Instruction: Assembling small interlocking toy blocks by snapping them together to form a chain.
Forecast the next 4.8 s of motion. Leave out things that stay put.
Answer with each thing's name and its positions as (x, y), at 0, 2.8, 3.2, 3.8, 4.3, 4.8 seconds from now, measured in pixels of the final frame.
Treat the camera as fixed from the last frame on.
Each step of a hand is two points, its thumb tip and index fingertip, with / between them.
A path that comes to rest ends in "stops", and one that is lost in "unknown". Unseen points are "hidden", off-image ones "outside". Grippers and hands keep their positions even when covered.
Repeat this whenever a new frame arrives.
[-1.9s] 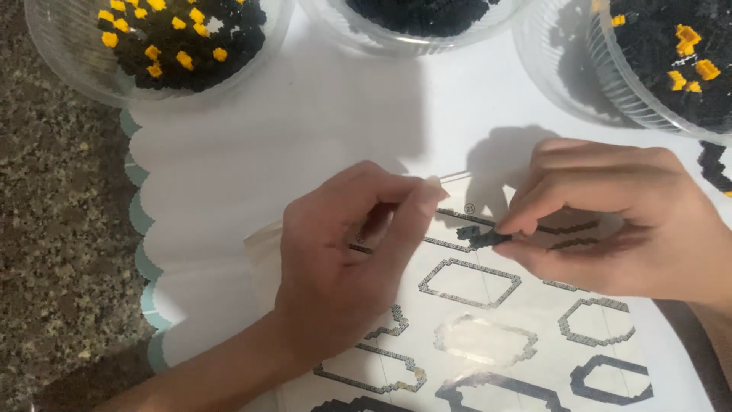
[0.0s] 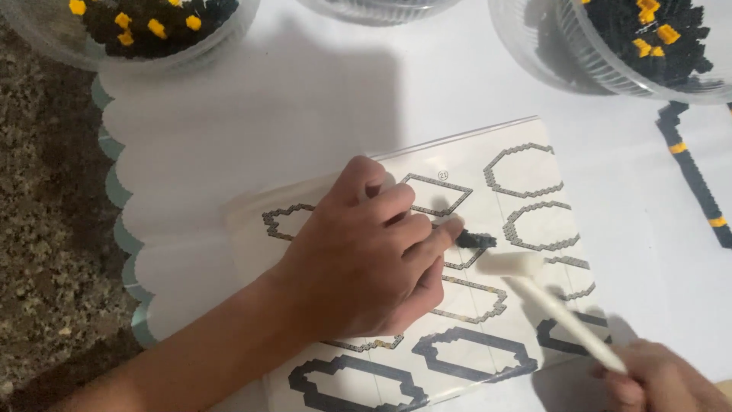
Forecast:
black toy block chain: (474, 240) (422, 152) (415, 168) (448, 212) (462, 216) (458, 218)
left hand: (440, 251)/(458, 224) (400, 162)/(409, 133) (403, 177)/(409, 150) (429, 191)/(426, 184) (392, 128)/(397, 123) (381, 279)/(387, 164)
right hand: (632, 369)/(601, 376) (645, 259)/(657, 213) (433, 179)/(464, 192) (428, 234)/(471, 224) (452, 219)/(473, 218) (454, 227)/(487, 222)

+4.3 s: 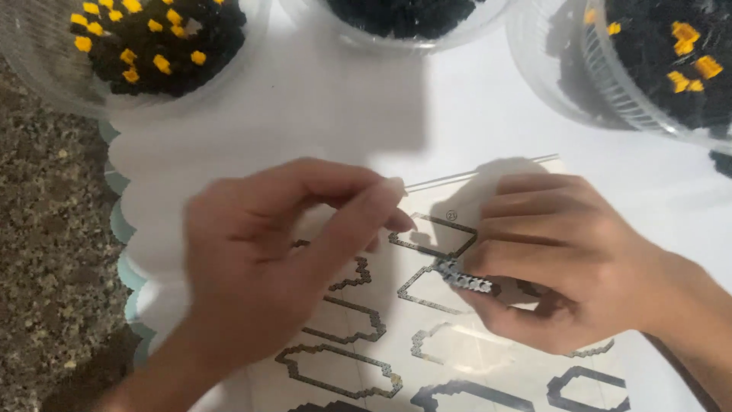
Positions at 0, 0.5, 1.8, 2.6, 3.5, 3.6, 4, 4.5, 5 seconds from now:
black toy block chain: (464, 277) (460, 274) (460, 298) (447, 286) (443, 275) (443, 275) (443, 276) (437, 274) (446, 252)
left hand: (387, 199)/(394, 189) (377, 336)/(386, 217) (443, 285)/(444, 284) (431, 304)/(433, 274) (424, 287)/(426, 262) (424, 287)/(425, 262) (423, 289)/(425, 264) (423, 286)/(427, 257) (446, 283)/(451, 239)
right hand: (453, 282)/(475, 279) (456, 285)/(491, 279) (465, 299)/(448, 292) (476, 293)/(471, 292) (468, 280)/(458, 286) (467, 282)/(455, 285) (467, 280)/(453, 285) (451, 293)/(459, 287) (436, 280)/(460, 270)

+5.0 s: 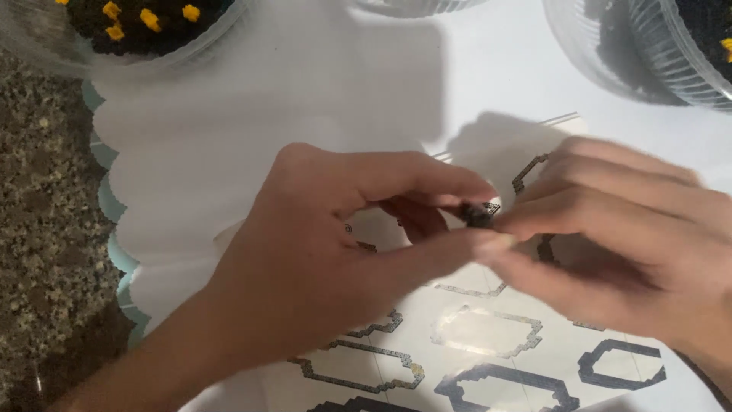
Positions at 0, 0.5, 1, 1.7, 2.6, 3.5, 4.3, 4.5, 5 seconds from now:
black toy block chain: (478, 213) (489, 215) (480, 204) (501, 244) (474, 203) (465, 169) (467, 194) (463, 189) (459, 194)
small black toy block: hidden hidden hidden hidden hidden (561, 162) (513, 209) (514, 205) (492, 214)
left hand: (486, 242)/(487, 195) (516, 239)/(521, 259) (498, 229)/(500, 232) (518, 263)/(503, 267) (497, 230)/(507, 229) (437, 158)/(460, 237) (436, 196)/(458, 256) (440, 185)/(482, 197) (461, 208)/(486, 197)
right hand: (464, 247)/(491, 235) (532, 305)/(516, 225) outside (146, 43)/(246, 35) outside (550, 192)/(571, 151) (520, 233)/(513, 199) (522, 223)/(510, 195) (496, 234)/(487, 210)

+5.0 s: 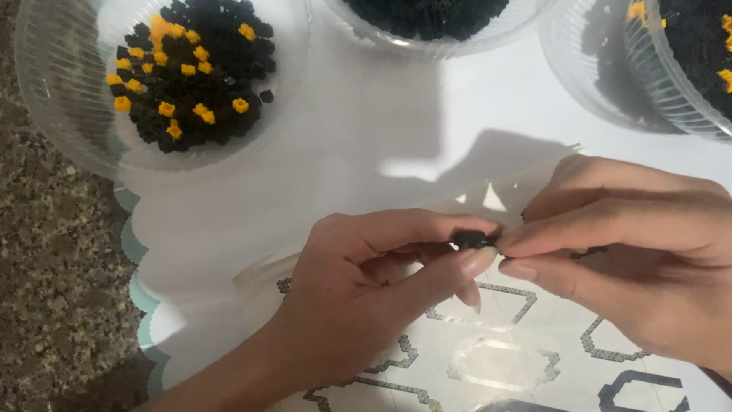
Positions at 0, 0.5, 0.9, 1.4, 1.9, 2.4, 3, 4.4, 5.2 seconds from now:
black toy block chain: (474, 239) (469, 232) (466, 227) (446, 210) (448, 219) (453, 223) (458, 224) (459, 222) (478, 246)
small black toy block: (506, 254) (505, 253) (503, 243) (513, 229) (501, 229) (504, 230) (501, 235) (497, 232) (513, 260)
left hand: (477, 256)/(499, 239) (476, 258)/(485, 226) (472, 251)/(482, 219) (457, 230)/(466, 205) (461, 239)/(453, 213) (466, 246)/(450, 222) (466, 247)/(455, 224) (465, 241)/(455, 218) (477, 267)/(466, 234)
right hand: (510, 273)/(501, 251) (509, 272)/(508, 247) (507, 267)/(505, 238) (531, 235)/(507, 214) (525, 240)/(500, 225) (529, 242)/(508, 226) (529, 244)/(505, 227) (504, 260)/(507, 214) (496, 277)/(503, 240)

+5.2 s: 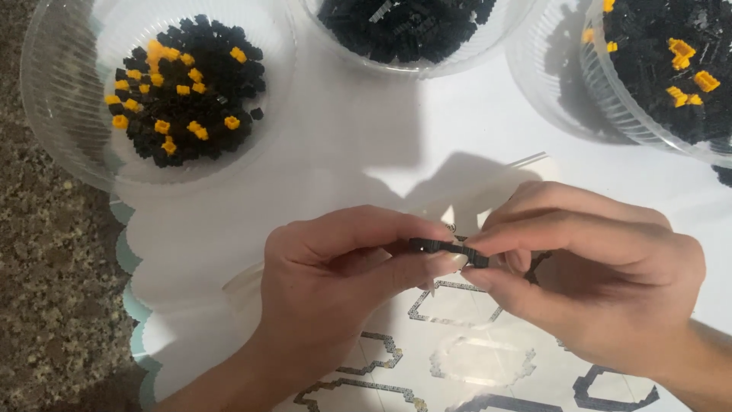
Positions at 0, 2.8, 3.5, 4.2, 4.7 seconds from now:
black toy block chain: (448, 248) (416, 234) (410, 230) (407, 227) (402, 226)
short black toy brick: hidden (564, 235) (466, 252) (461, 243) (459, 239)
left hand: (446, 267)/(436, 238) (438, 252)/(431, 234) (431, 248)/(430, 232) (429, 244)/(426, 233) (427, 241)/(423, 230)
right hand: (467, 277)/(471, 243) (577, 238)/(555, 215) (478, 277)/(475, 243) (467, 269)/(470, 243) (474, 259)/(454, 231)

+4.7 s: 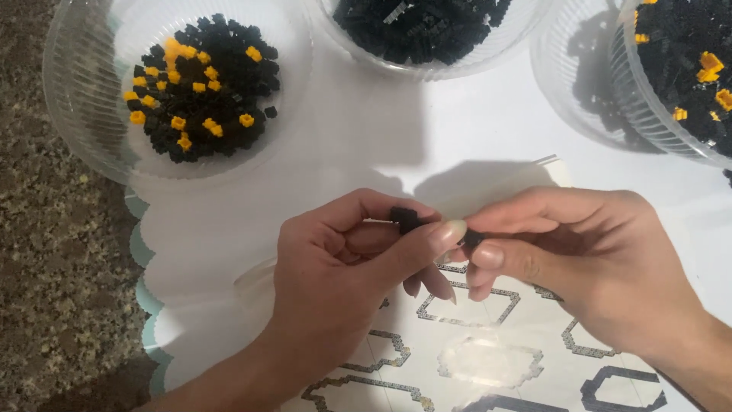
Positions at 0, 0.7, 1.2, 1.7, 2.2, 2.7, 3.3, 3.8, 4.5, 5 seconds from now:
black toy block chain: (416, 223) (421, 231) (416, 218) (420, 226) (420, 227) (419, 221) (432, 229) (428, 239) (433, 259) (428, 246)
short black toy brick: (472, 238) (490, 246) (477, 241) (474, 247) (470, 246) (462, 236) (474, 233) (480, 257) hidden hidden
left hand: (442, 238)/(438, 227) (441, 243)/(442, 224) (438, 234)/(439, 206) (443, 245)/(440, 222) (447, 242)/(440, 222) (442, 236)/(441, 217) (450, 250)/(445, 220) (453, 263)/(446, 235) (477, 278)/(468, 259) (465, 262)/(457, 250)
right hand: (487, 258)/(468, 229) (492, 268)/(491, 242) (493, 254)/(480, 236) (492, 258)/(485, 248) (487, 256)/(483, 249) (473, 257)/(478, 241) (476, 254)/(491, 226) (472, 261)/(492, 245) outside (436, 23)/(477, 5)

